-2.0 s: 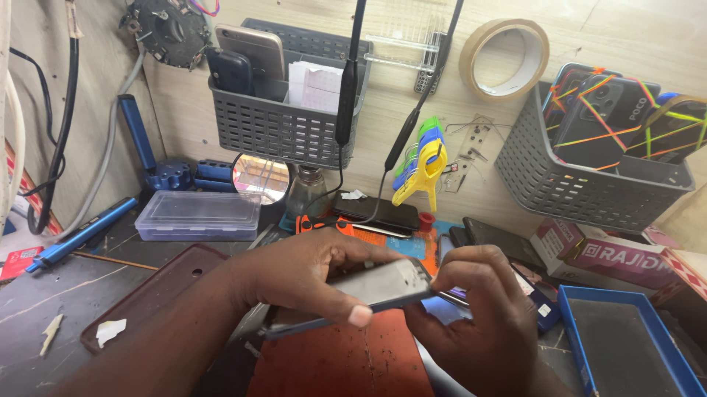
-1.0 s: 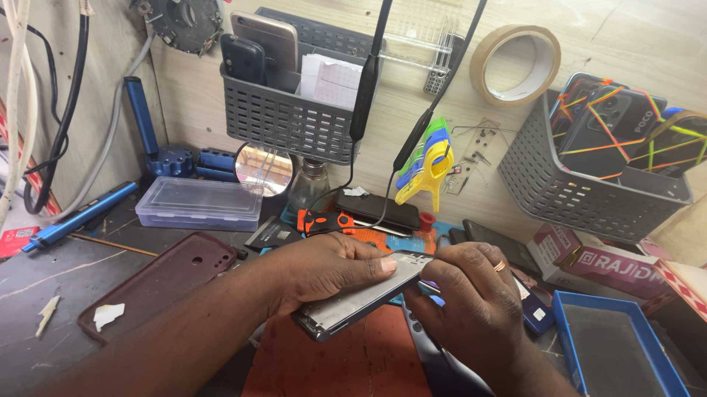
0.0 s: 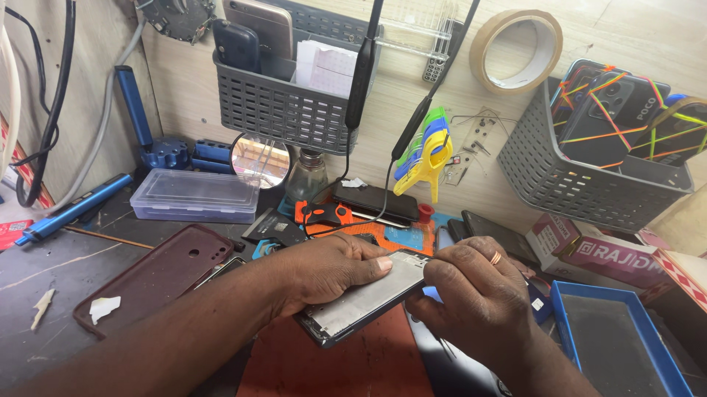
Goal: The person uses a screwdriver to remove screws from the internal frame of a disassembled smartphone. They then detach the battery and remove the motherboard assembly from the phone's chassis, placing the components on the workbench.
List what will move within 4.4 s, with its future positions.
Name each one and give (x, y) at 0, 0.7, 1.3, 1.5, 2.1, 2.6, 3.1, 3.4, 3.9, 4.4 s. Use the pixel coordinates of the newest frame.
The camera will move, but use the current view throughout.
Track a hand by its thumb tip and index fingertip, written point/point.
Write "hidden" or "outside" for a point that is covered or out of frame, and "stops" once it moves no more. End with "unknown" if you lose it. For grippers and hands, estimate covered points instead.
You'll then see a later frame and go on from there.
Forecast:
disassembled smartphone chassis: (367, 296) (360, 285) (360, 250) (362, 252) (383, 271) (372, 269) (360, 244) (377, 233) (384, 249) (375, 260)
left hand: (391, 262)/(404, 279) (385, 240)/(395, 270) (237, 318)/(193, 329) (210, 339)/(171, 347) (182, 366)/(153, 365) (178, 374)/(158, 366) (206, 362)/(192, 346) (332, 295)/(332, 286) (375, 269)/(387, 258) (365, 273)/(381, 270)
right hand: (408, 293)/(428, 278) (413, 270)/(413, 252) (405, 239)/(392, 241) (414, 243)/(396, 243) (440, 265)/(416, 264) (427, 262)/(407, 263) (410, 247)/(387, 236) (412, 266)/(392, 240) (418, 280)/(412, 263) (413, 272)/(406, 260)

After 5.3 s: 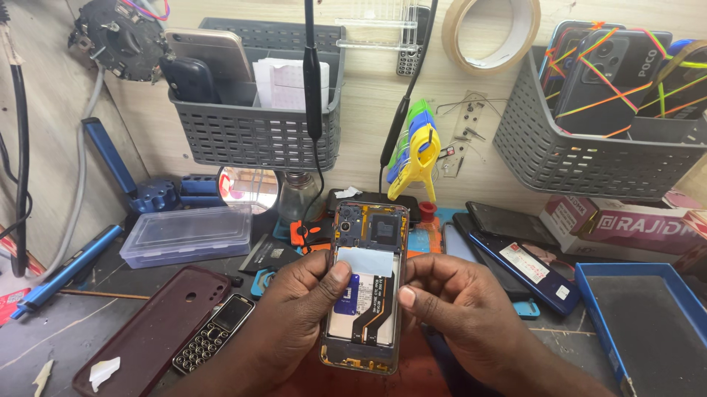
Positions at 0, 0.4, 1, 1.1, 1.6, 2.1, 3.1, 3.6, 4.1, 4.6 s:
disassembled smartphone chassis: (366, 287) (351, 297) (368, 250) (343, 268) (322, 266) (326, 277) (327, 287) (334, 288) (321, 277) (329, 288)
left hand: (342, 264)/(369, 272) (336, 261)/(357, 286) (327, 266)/(342, 282) (348, 293)/(360, 288) (344, 280)/(351, 280) (347, 292)/(357, 280) (345, 311)/(359, 286) (353, 309)/(367, 291) (342, 298)/(347, 267) (343, 308)/(354, 268)
right hand: (406, 294)/(391, 283) (396, 306)/(418, 229) (420, 275)/(423, 269) (403, 285)/(400, 279) (415, 281)/(395, 279) (416, 296)/(395, 305) (399, 323)/(376, 319) (400, 302)/(387, 315) (393, 327)/(363, 304) (389, 352)/(360, 320)

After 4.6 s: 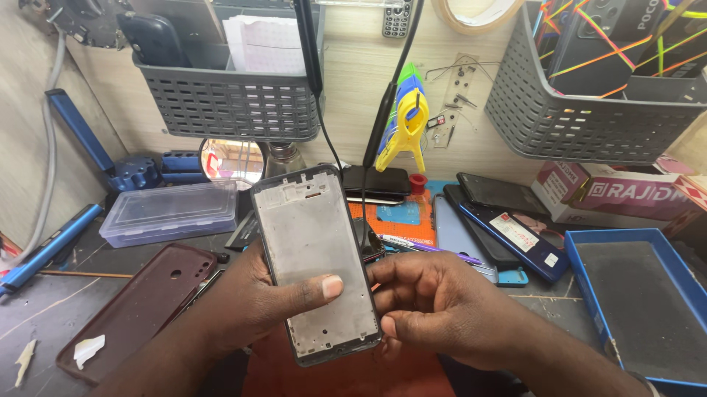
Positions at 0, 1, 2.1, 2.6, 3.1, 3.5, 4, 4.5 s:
disassembled smartphone chassis: (316, 265) (314, 268) (318, 267) (337, 294) (342, 309) (346, 321) (350, 335) (319, 332)
left hand: (331, 284)/(342, 244) (331, 294)/(335, 253) (333, 286)/(346, 254) (347, 315)/(365, 267) (350, 348)/(381, 264) (349, 364)/(382, 279) (353, 392)/(389, 306) (293, 347)/(392, 315)
right hand: (380, 327)/(349, 296) (381, 328)/(365, 310) (382, 308)/(362, 274) (380, 293)/(381, 244) (390, 306)/(372, 220) (399, 292)/(379, 223) (400, 291)/(377, 241) (363, 360)/(387, 339)

